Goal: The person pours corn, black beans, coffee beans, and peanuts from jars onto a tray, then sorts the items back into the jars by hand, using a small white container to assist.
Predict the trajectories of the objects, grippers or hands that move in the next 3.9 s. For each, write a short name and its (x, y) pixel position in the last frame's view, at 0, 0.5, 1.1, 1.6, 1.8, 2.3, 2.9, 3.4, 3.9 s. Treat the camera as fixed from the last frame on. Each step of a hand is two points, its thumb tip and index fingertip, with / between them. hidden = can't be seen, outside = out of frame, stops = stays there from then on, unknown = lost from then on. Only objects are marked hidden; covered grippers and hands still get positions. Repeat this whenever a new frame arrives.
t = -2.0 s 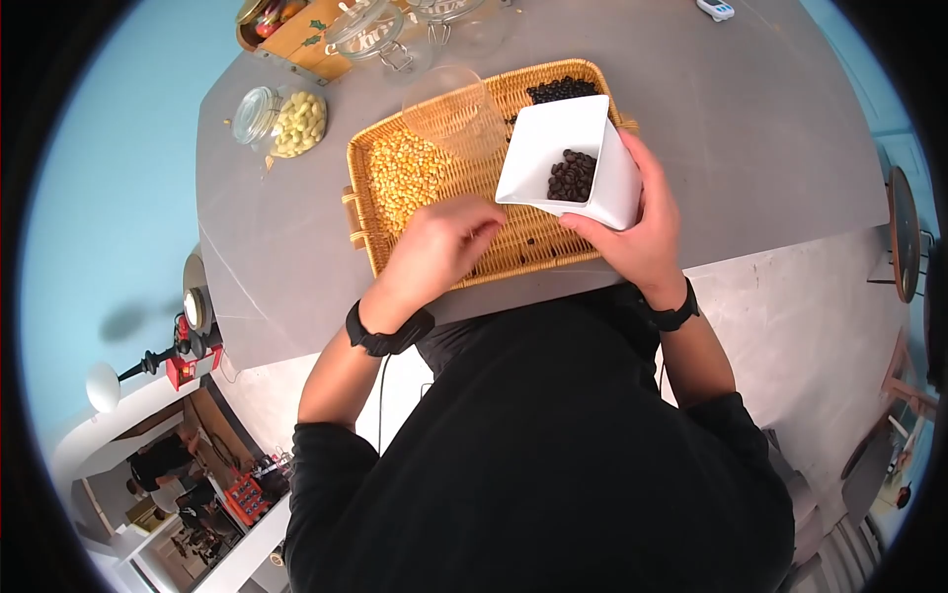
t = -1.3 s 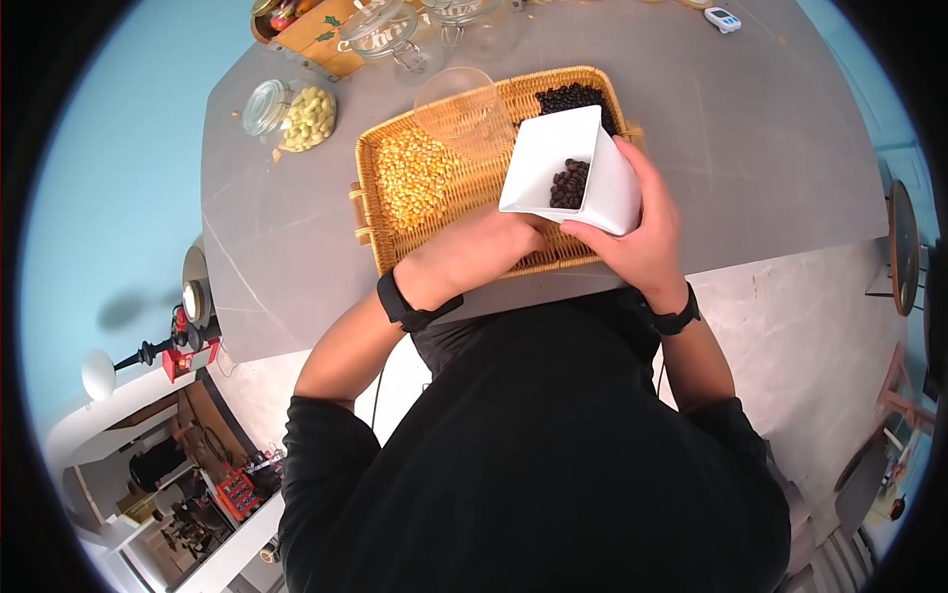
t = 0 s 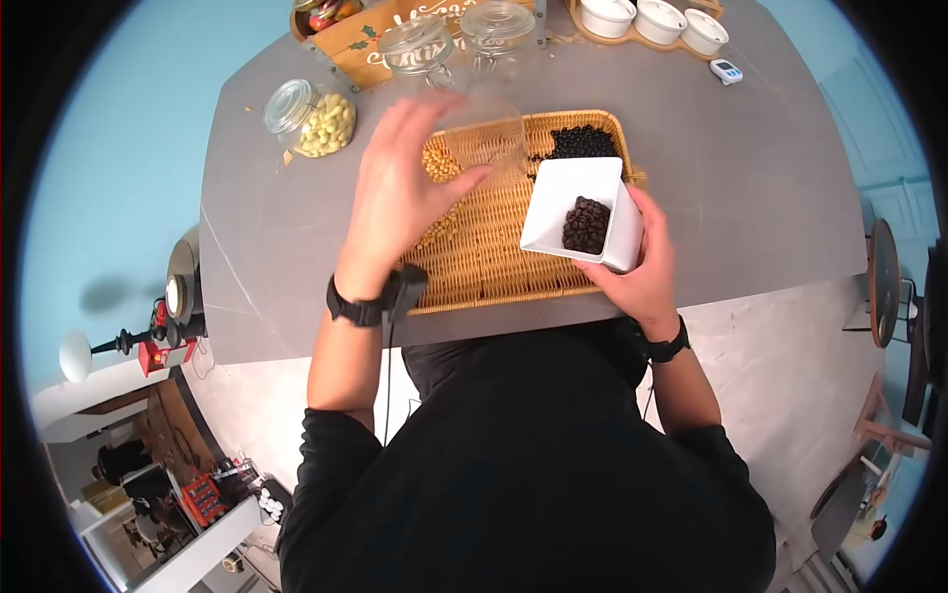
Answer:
white square container: (582, 212) (633, 198) (548, 207) (486, 219) (474, 211) (669, 162) (707, 204) (713, 196) (703, 188)
clear plastic cup: (483, 142) (508, 213) (493, 229) (479, 253) (474, 263) (418, 218) (360, 106) (361, 97) (354, 99)
brown coffee beans: (587, 225) (636, 214) hidden hidden hidden (470, 213) (380, 117) (382, 105) hidden
left hand: (488, 170)/(475, 112) (506, 250)/(486, 162) (514, 263)/(482, 186) (513, 258)/(486, 186) (513, 260)/(490, 189) (467, 246)/(413, 165) (364, 114)/(345, 71) (369, 102)/(352, 52) (449, 70)/(406, 23)
right hand: (578, 260)/(625, 186) (608, 251)/(677, 179) (595, 233)/(547, 156) (555, 210)/(468, 198) (538, 213)/(458, 210) (644, 215)/(688, 157) (686, 234)/(729, 201) (688, 222)/(735, 196) (673, 212)/(717, 189)

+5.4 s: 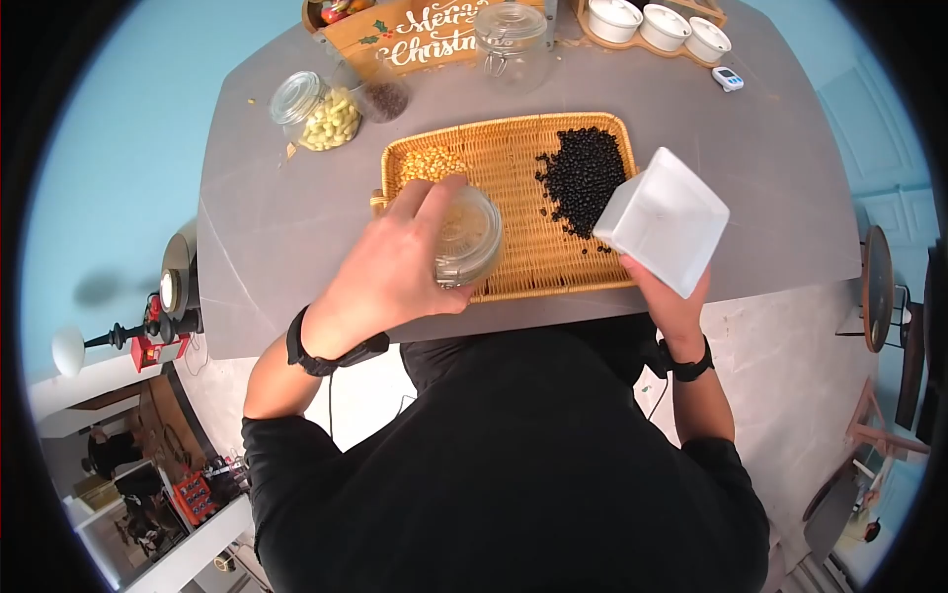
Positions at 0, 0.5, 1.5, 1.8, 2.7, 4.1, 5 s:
white square container: (662, 219) (607, 214) (609, 210) (609, 210) (612, 208) (455, 124) (516, 151)
empty glass jar with clip lid: (461, 237) (442, 246) (464, 243) (464, 246) (486, 251) (479, 247) (479, 247)
black beans: (584, 178) (584, 178) (584, 178) (584, 178) (584, 178) (584, 178) (591, 196)
left hand: (462, 285)/(461, 178) (450, 255)/(433, 181) (437, 161)/(444, 161) (426, 179)/(440, 154) (434, 262)/(439, 218) (445, 187)/(427, 103) (489, 194)/(503, 121)
right hand: (622, 257)/(665, 207) (576, 258)/(619, 194) (577, 253)/(623, 191) (579, 251)/(620, 193) (579, 253)/(622, 194) (532, 209)/(527, 205) (581, 179)/(575, 174)

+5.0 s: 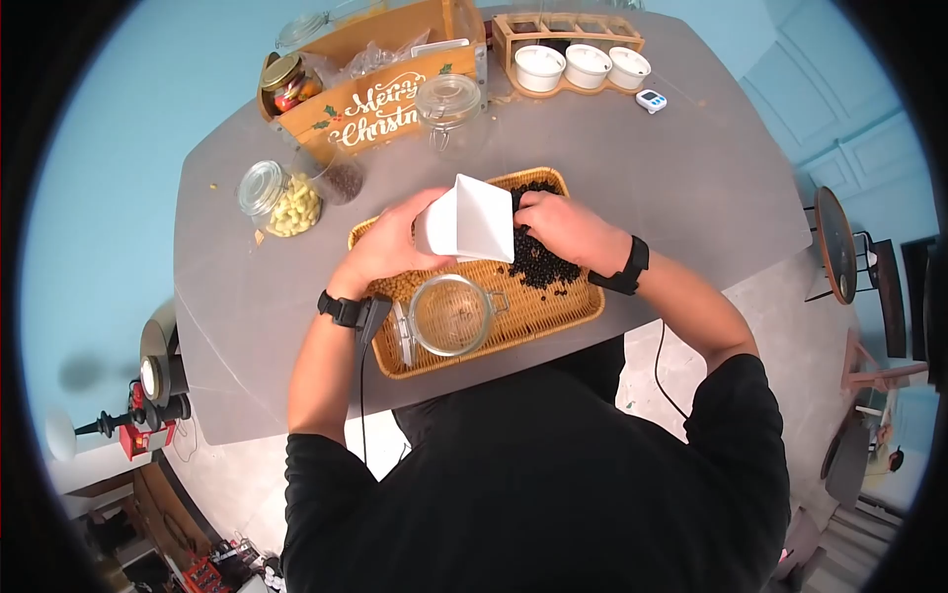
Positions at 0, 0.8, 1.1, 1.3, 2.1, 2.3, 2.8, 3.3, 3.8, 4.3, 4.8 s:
white square container: (468, 221) (465, 211) (460, 202) (463, 208) (465, 209) (452, 207) (458, 190) (452, 185) (436, 164) (458, 190) (464, 205)
black beans: (539, 252) (524, 246) (526, 247) (533, 259) (532, 244) (520, 255) (528, 216) (533, 207) (522, 204) (521, 251) (529, 257)
left hand: (450, 264)/(453, 194) (452, 249)/(447, 191) (451, 240)/(442, 183) (450, 245)/(446, 188) (450, 245)/(448, 185) (451, 246)/(446, 184) (451, 230)/(433, 173) (447, 225)/(426, 167) (434, 208)/(404, 154) (450, 233)/(435, 173) (454, 241)/(446, 182)
right hand: (528, 233)/(523, 229) (499, 212)/(487, 190) (531, 249)/(518, 208) (528, 256)/(507, 218) (515, 200)/(507, 189) (473, 220)/(461, 207) (516, 267)/(512, 259) (499, 269)/(493, 264) (479, 261)/(470, 251) (532, 264)/(519, 251) (536, 253)/(520, 232)

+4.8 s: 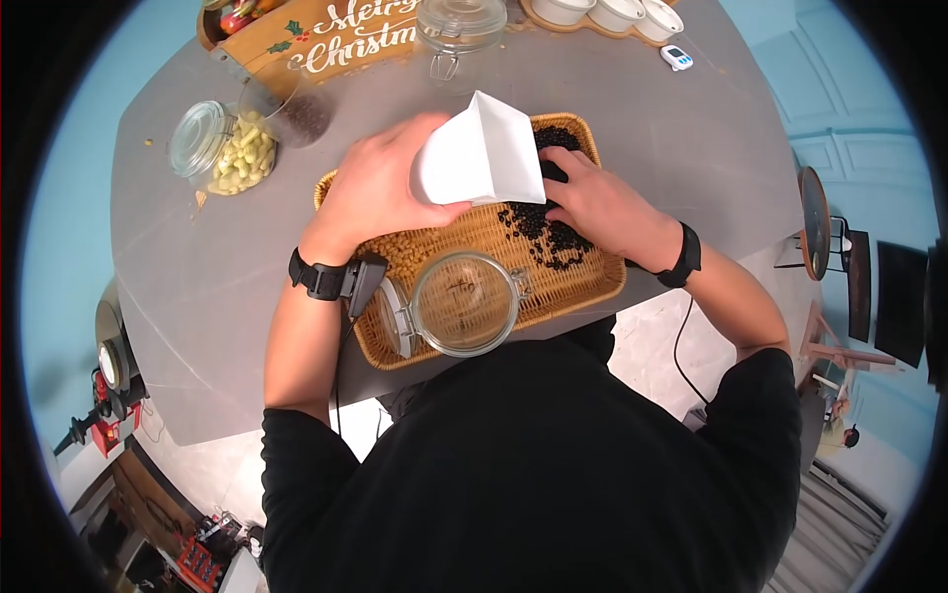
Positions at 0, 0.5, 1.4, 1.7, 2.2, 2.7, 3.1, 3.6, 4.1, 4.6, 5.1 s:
white square container: (480, 154) (479, 157) (484, 168) (483, 168) (471, 166) (483, 161) (479, 149) (476, 145) (478, 153) (478, 155) (459, 155)
black beans: (545, 219) (556, 213) (557, 232) (560, 221) (566, 235) (562, 203) (548, 213) (548, 207) (544, 210) (559, 210) (556, 227)
right hand: (553, 215)/(536, 188) (555, 179)/(547, 170) (544, 216)/(525, 177) (551, 186)/(539, 174) (516, 176)/(498, 155) (566, 287)/(560, 280) (555, 218)/(546, 209) (543, 212)/(534, 186) (549, 207)/(529, 178) (564, 176)/(551, 168) (492, 175)/(474, 155)

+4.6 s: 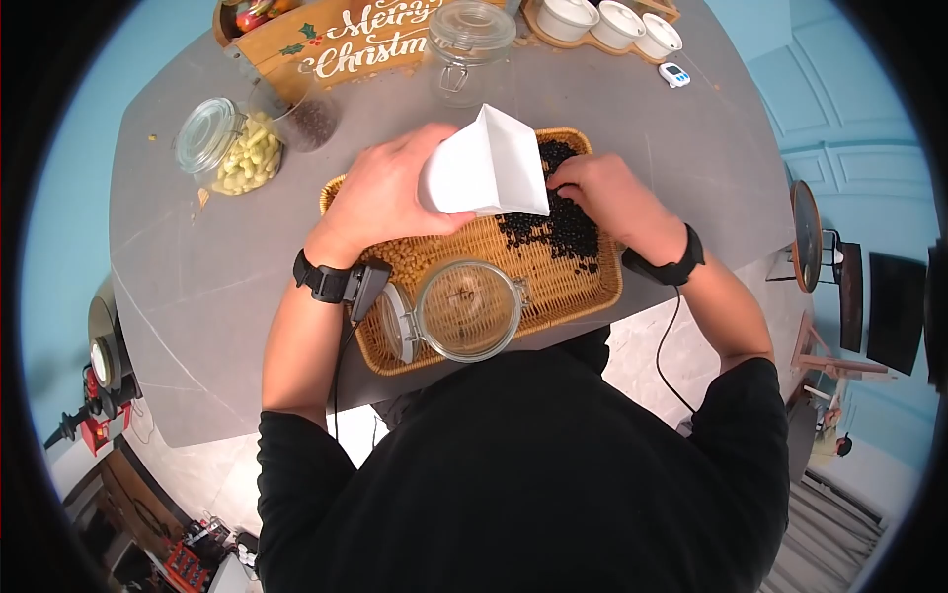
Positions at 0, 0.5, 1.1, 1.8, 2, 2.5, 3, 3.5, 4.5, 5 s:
white square container: (484, 166) (466, 165) (477, 132) (472, 129) (474, 130) (479, 141) (486, 164) (484, 164) (475, 122) (475, 127)
black beans: (558, 222) (561, 238) (558, 170) (537, 223) (555, 178) (544, 210) (553, 225) (563, 222) (548, 232) (560, 164)
left hand: (463, 212)/(462, 135) (472, 218)/(466, 140) (465, 189)/(440, 105) (463, 186)/(437, 104) (465, 188)/(441, 106) (467, 197)/(449, 116) (471, 213)/(465, 135) (469, 211)/(463, 134) (462, 180)/(432, 95) (462, 185)/(438, 100)
right hand: (565, 189)/(552, 181) (499, 186)/(482, 165) (522, 241)/(496, 207) (541, 233)/(511, 200) (543, 250)/(509, 221) (558, 258)/(517, 208) (555, 209)/(535, 188) (559, 183)/(547, 172) (535, 198)/(497, 178) (545, 224)/(509, 200)

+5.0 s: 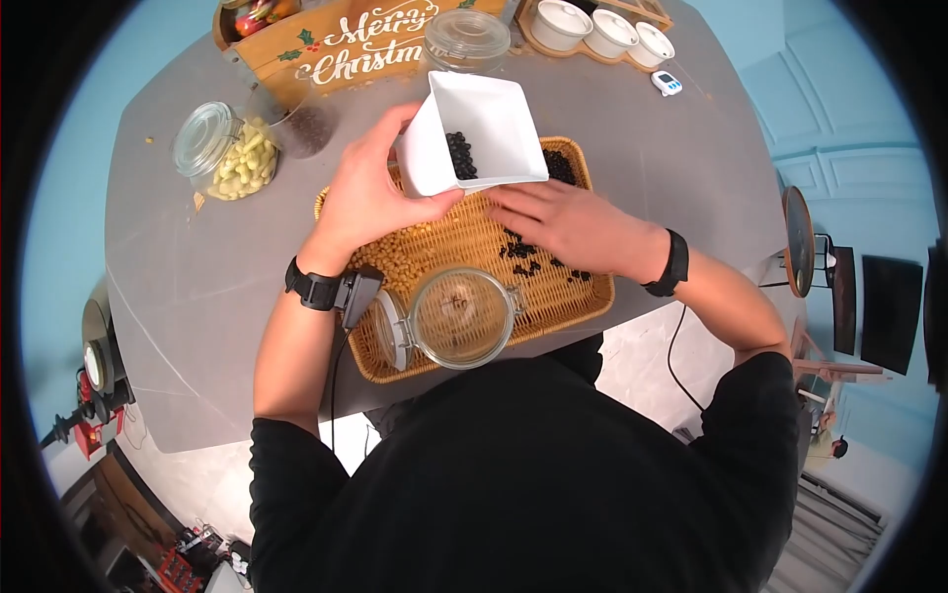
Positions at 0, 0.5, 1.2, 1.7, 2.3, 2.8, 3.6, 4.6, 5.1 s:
white square container: (470, 135) (471, 136) (469, 136) (469, 137) (477, 154) (476, 147) (473, 135) (464, 124) (465, 125)
black beans: (552, 172) (550, 197) (541, 200) (546, 197) (544, 230) (559, 230) (547, 211) (546, 175) (557, 248)
left hand: (456, 192)/(433, 108) (452, 194)/(433, 110) (452, 193)/(434, 109) (453, 194)/(435, 110) (460, 207)/(450, 127) unknown
right hand: (538, 232)/(503, 208) (547, 275)/(511, 254) (538, 245)/(535, 237) (523, 272)/(511, 258) (543, 232)/(516, 198) (553, 207)/(535, 193) (550, 104)/(543, 95) (508, 225)/(474, 205) (513, 219)/(483, 190)

